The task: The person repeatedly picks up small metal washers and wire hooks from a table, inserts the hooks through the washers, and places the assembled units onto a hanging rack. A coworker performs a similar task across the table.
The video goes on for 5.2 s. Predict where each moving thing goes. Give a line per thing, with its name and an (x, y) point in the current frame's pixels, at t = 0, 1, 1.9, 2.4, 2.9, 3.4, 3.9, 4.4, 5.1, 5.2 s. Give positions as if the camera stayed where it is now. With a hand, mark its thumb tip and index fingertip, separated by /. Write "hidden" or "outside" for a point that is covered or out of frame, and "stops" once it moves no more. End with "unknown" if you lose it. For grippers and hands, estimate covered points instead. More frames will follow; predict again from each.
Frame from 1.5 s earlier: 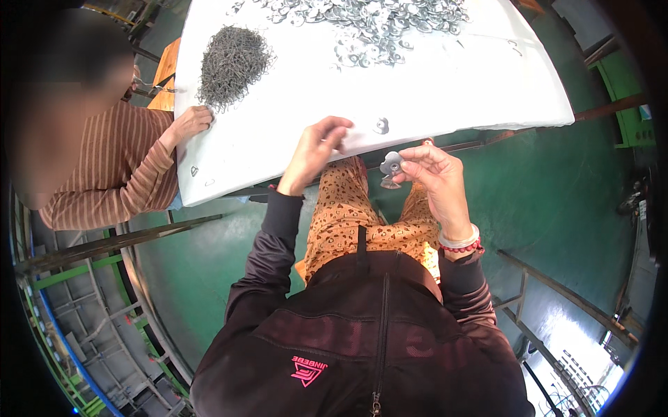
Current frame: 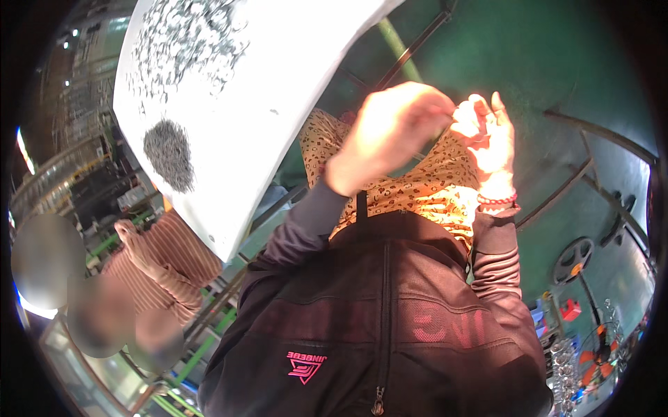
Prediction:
linked metal washers: (459, 120) hidden hidden hidden hidden hidden hidden hidden (461, 106) (472, 107)
silver metal washer: hidden (375, 102) (360, 125) hidden hidden hidden hidden hidden hidden hidden
silver metal washer: hidden (391, 100) (391, 100) (392, 101) (450, 92) hidden hidden hidden hidden hidden
left hand: (439, 118)/(443, 113) (377, 128)/(374, 134) (363, 124)/(360, 124) (391, 109)/(388, 101) (453, 102)/(455, 92) (376, 112)/(372, 114) (385, 118)/(383, 116) (393, 120)/(392, 118) (416, 148)/(410, 148) (410, 156)/(404, 155)
right hand: (496, 98)/(472, 97) (427, 120)/(421, 123) (434, 101)/(429, 103) (432, 98)/(426, 98) (462, 97)/(450, 98) (445, 79)/(451, 90) (446, 76)/(448, 87) (452, 77)/(453, 87) (463, 96)/(463, 107) (474, 96)/(474, 109)

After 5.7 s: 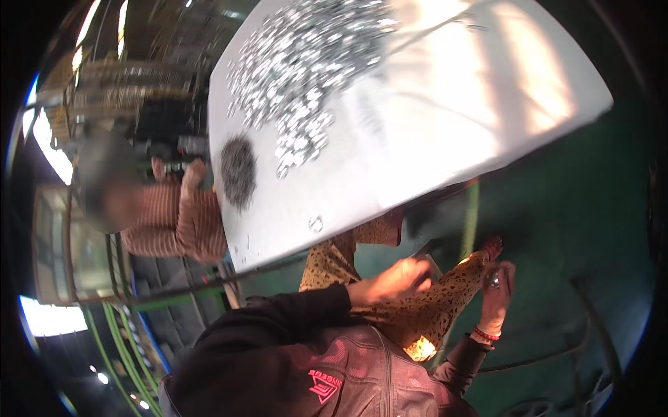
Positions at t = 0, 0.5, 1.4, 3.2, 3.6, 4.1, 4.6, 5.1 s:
linked metal washers: (494, 279) (318, 169) hidden hidden hidden hidden hidden hidden
silver metal washer: (315, 223) (315, 223) (311, 220) (294, 241) (292, 242) (297, 255) (302, 258) (284, 252)
thin wire hook: hidden (277, 183) (289, 223) (289, 236) (289, 239) hidden hidden hidden
silver metal washer: hidden hidden (302, 178) (297, 223) (298, 231) (300, 245) (308, 252) (289, 247)
thin wire hook: hidden hidden hidden (264, 189) (264, 189) (269, 198) (255, 249) (248, 253)
left hand: (423, 282)/(426, 276) (278, 191)/(281, 189) (284, 225)/(291, 219) (289, 243)/(286, 229) (275, 187)/(281, 186) (282, 196)/(288, 192) (275, 251)/(282, 248) (268, 249)/(272, 246)
right hand: (503, 272)/(501, 265) (303, 158)/(310, 156) (308, 224)/(310, 211) (287, 233)/(291, 217) (292, 241)/(294, 228) (296, 255)/(298, 243) (304, 257)/(304, 245) (290, 252)/(294, 234)

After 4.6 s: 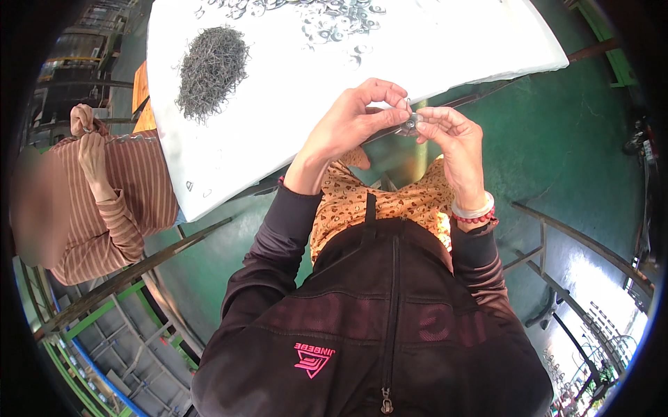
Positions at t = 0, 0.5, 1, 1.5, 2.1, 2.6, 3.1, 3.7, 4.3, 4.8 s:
silver metal washer: (405, 130) (404, 119) (399, 123) (393, 128) (406, 122) (414, 137) (409, 142) (403, 129) (378, 146) (383, 151)
silver metal washer: (413, 122) (410, 113) (405, 114) (400, 116) (408, 117) (415, 130) (409, 133) (406, 123) (383, 137) (387, 141)
thin wire hook: (407, 106) (400, 111) (374, 121) (392, 109) hidden hidden hidden hidden hidden hidden
silver metal washer: (356, 58) (356, 58) (358, 59) (398, 98) (415, 108) (421, 118) (417, 121) (414, 110) (385, 130) (386, 134)
thin wire hook: hidden hidden hidden (342, 58) (342, 58) (344, 58) (416, 111) (408, 110) (378, 126) (369, 126)
silver metal washer: hidden hidden hidden (360, 49) (360, 49) (360, 49) (360, 49) (360, 49) (364, 48) (386, 103)
left hand: (405, 116)/(403, 114) (393, 114)/(394, 112) (372, 125)/(372, 118) (395, 114)/(379, 98) (344, 53)/(347, 48) (342, 63)/(343, 62) (412, 118)/(408, 112) (403, 114)/(399, 104) (378, 131)/(380, 127) (385, 123)/(375, 107)
right hand: (420, 124)/(419, 112) (424, 114)/(421, 97) (356, 63)/(356, 48) (408, 99)/(405, 69) (425, 114)/(425, 99) (430, 122)/(428, 109) (424, 122)/(427, 104) (417, 115)/(425, 96) (366, 50)/(363, 38) (405, 96)/(400, 70)

